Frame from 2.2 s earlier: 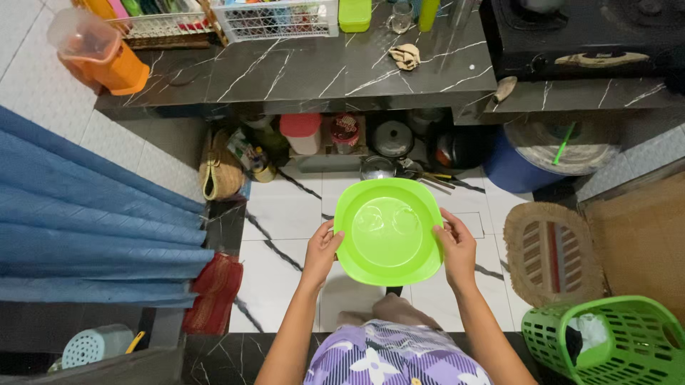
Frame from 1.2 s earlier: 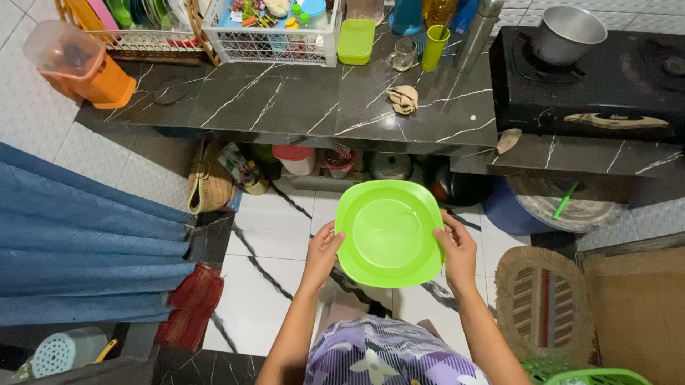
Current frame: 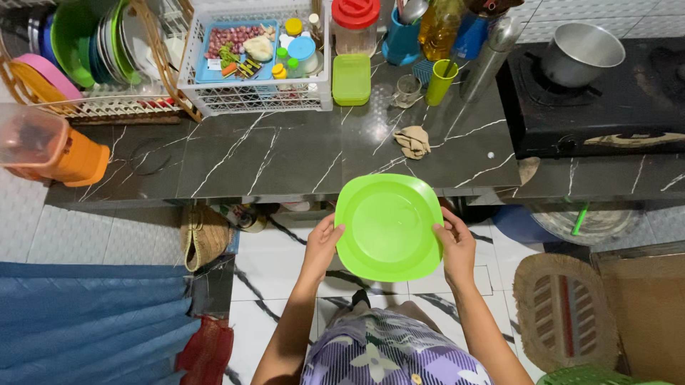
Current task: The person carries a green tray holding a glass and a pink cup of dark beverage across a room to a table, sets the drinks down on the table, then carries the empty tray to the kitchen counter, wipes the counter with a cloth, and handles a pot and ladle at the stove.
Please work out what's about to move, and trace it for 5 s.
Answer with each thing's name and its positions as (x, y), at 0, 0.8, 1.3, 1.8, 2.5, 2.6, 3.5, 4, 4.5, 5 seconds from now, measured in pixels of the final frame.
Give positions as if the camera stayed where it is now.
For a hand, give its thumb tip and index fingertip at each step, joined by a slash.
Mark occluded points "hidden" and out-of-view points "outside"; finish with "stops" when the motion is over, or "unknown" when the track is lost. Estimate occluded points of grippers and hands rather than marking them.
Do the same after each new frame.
green plastic tray: (389, 227) (389, 184) (409, 138) (420, 123) (399, 114) (394, 115) (372, 118) (362, 124) stops
left hand: (342, 226)/(345, 213) (346, 182)/(349, 173) (368, 137)/(371, 129) (380, 124)/(382, 117) (360, 115)/(360, 107) (355, 115)/(356, 108) (338, 118)/(340, 114) (328, 127)/(327, 121) stops
right hand: (437, 226)/(441, 211) (433, 183)/(437, 170) (452, 136)/(454, 123) (460, 118)/(461, 107) (440, 108)/(440, 98) (436, 110)/(436, 100) (410, 118)/(412, 109) (398, 125)/(400, 114) (396, 127)/(399, 115) (399, 122)/(400, 112)

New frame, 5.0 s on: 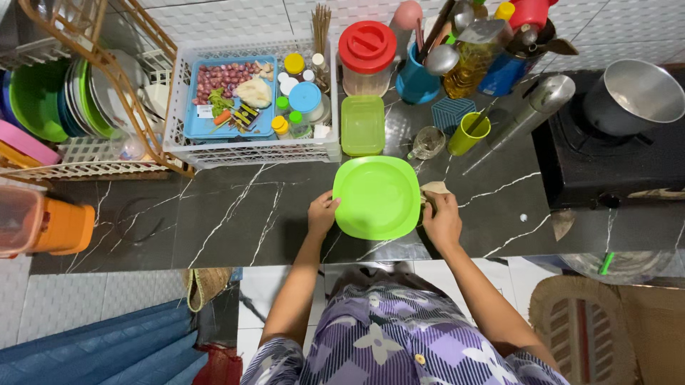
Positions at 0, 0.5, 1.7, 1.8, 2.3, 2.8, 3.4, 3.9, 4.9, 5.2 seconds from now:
green plastic tray: (376, 198) (376, 198) (397, 199) (399, 201) (409, 202) stops
green cup with spoon: (469, 133) (469, 133) (469, 133) (469, 133) (471, 132) (485, 147) (444, 173) (438, 176) (431, 179) (431, 179)
beige wiping cloth: (435, 191) (436, 192) (492, 162) (487, 160) (500, 161) stops
left hand: (340, 199)/(338, 191) (339, 201)/(338, 192) (360, 200)/(358, 192) (361, 202)/(359, 193) (371, 204)/(369, 197) (377, 205)/(374, 199) (380, 204)/(378, 198) (381, 203)/(378, 197) (375, 203)/(372, 197) (374, 202)/(372, 196)
right hand: (426, 206)/(427, 193) (429, 212)/(429, 194) (473, 180)/(480, 166) (468, 174)/(487, 157) (457, 143)/(486, 124) (473, 157)/(497, 139) (435, 183)/(453, 163) (432, 191)/(452, 167) (426, 157)/(444, 125) (425, 154)/(443, 129)

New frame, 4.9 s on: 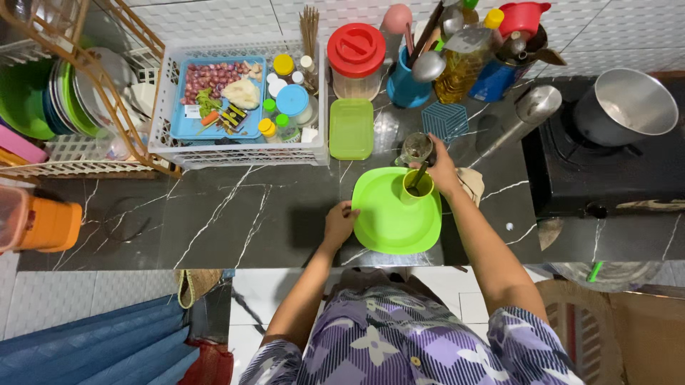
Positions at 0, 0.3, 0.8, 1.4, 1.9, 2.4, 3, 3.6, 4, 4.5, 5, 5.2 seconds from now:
green plastic tray: (396, 210) (396, 209) (395, 206) (397, 196) (402, 197) (402, 197) (399, 194) (397, 195) (386, 196) (375, 200) stops
green cup with spoon: (416, 186) (416, 186) (414, 182) (417, 172) (420, 171) (420, 173) (420, 170) (415, 171) (403, 172) (391, 176) stops
clear glass mug: (416, 150) (417, 150) (461, 150) (430, 199) (384, 190) (382, 182) (381, 176) (378, 177) (368, 178) (355, 183) stops
beige wiping cloth: (470, 185) (470, 185) (470, 185) (470, 185) (470, 185) (470, 185) (467, 172) (464, 165) (461, 148) (430, 140) (424, 164) (434, 167)
left hand: (358, 210)/(356, 204) (357, 209)/(356, 202) (357, 204)/(356, 198) (360, 199)/(357, 192) (363, 201)/(360, 194) (364, 200)/(360, 194) (361, 193)/(357, 185) (358, 192)/(354, 184) (347, 193)/(344, 186) (335, 199)/(332, 191) stops
right hand: (410, 166)/(429, 133) (408, 162)/(427, 137) (447, 159)/(475, 139) (420, 213)/(444, 185) (377, 202)/(396, 174) (373, 194)/(401, 169) (450, 190)/(464, 178) (460, 188)/(467, 162) (447, 162)/(463, 148) (416, 163)/(429, 140) (420, 191)/(413, 170) (434, 191)/(432, 167)

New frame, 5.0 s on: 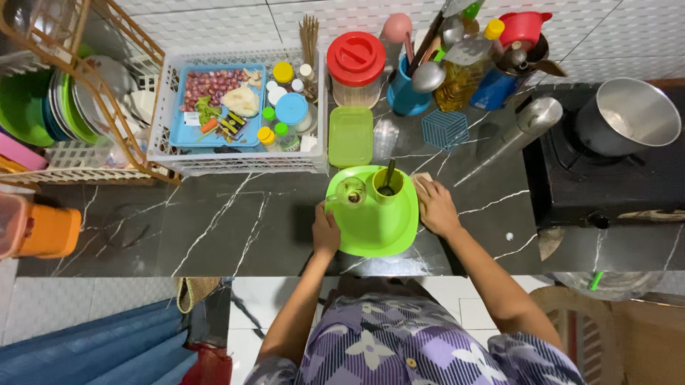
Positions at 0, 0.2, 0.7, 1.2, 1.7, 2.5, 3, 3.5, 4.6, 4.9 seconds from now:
green plastic tray: (371, 211) (371, 211) (368, 215) (364, 215) (376, 210) (380, 210) (394, 203) (408, 199) (422, 181) (426, 178)
green cup with spoon: (386, 186) (387, 187) (383, 191) (378, 190) (392, 185) (396, 185) (411, 180) (427, 177) (442, 159) (447, 155)
clear glass mug: (351, 194) (351, 193) (346, 197) (342, 198) (355, 192) (358, 190) (374, 183) (389, 180) (405, 163) (410, 160)
beige wiping cloth: (423, 182) (433, 184) (406, 150) (399, 165) (433, 188) hidden hidden (481, 183) (497, 190) (495, 189)
left hand: (330, 210)/(329, 202) (330, 210)/(329, 202) (325, 215)/(323, 206) (321, 214)/(319, 205) (334, 207)/(332, 199) (338, 207)/(335, 198) (352, 200)/(350, 192) (367, 197)/(365, 187) (384, 181)/(379, 172) (388, 178)/(383, 169)
right hand: (420, 202)/(412, 181) (434, 202)/(432, 178) (416, 165)/(408, 144) (394, 185)/(390, 163) (440, 208)/(423, 187) (403, 218)/(406, 199) (443, 235)/(432, 214) (487, 206)/(481, 180) (496, 212)/(495, 187) (495, 211)/(495, 187)

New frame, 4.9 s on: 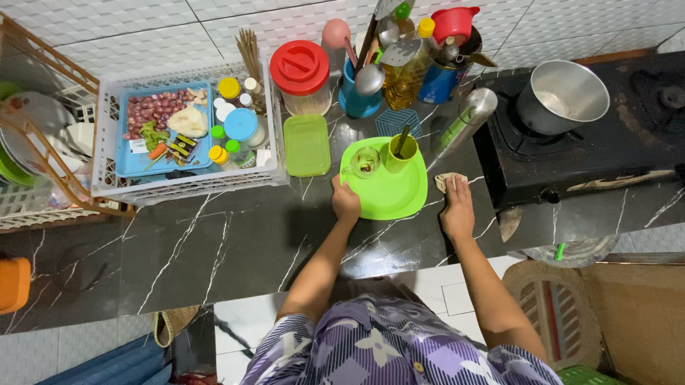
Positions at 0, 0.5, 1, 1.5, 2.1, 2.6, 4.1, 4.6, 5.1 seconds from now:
beige wiping cloth: (447, 182) (449, 181) (450, 182) (440, 204) (387, 227) (342, 228) (474, 207) (427, 222) (425, 217)
right hand: (451, 202)/(448, 179) (451, 203)/(447, 180) (450, 206)/(447, 181) (438, 226)/(439, 205) (390, 253)/(383, 227) (342, 251)/(324, 230) (476, 229)/(480, 206) (439, 249)/(434, 220) (442, 236)/(431, 212)

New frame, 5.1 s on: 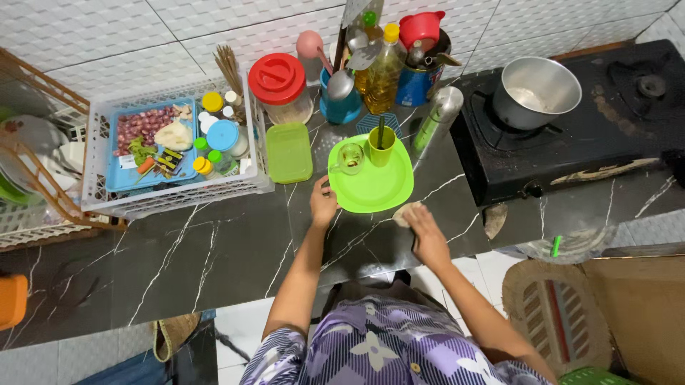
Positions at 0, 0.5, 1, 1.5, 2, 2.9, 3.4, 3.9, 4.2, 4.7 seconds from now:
stainless steel thermos: (437, 122) (437, 121) (442, 127) (457, 136) (448, 132) (439, 126) stops
left hand: (334, 190)/(327, 176) (334, 190)/(327, 176) (333, 187)/(328, 174) (333, 187)/(328, 175) (333, 187)/(327, 174) (336, 186)/(330, 175) (337, 189)/(332, 180) (349, 202)/(338, 192) (363, 212)/(348, 201) (380, 220)/(371, 208)
right hand: (417, 230)/(404, 207) (418, 145)/(460, 119) (424, 140)/(447, 119) (436, 146)/(457, 130) (429, 142)/(457, 121) (426, 138)/(452, 118) (427, 139)/(460, 114) (454, 184)/(468, 162) (473, 208)/(476, 197) (529, 190)/(529, 182)

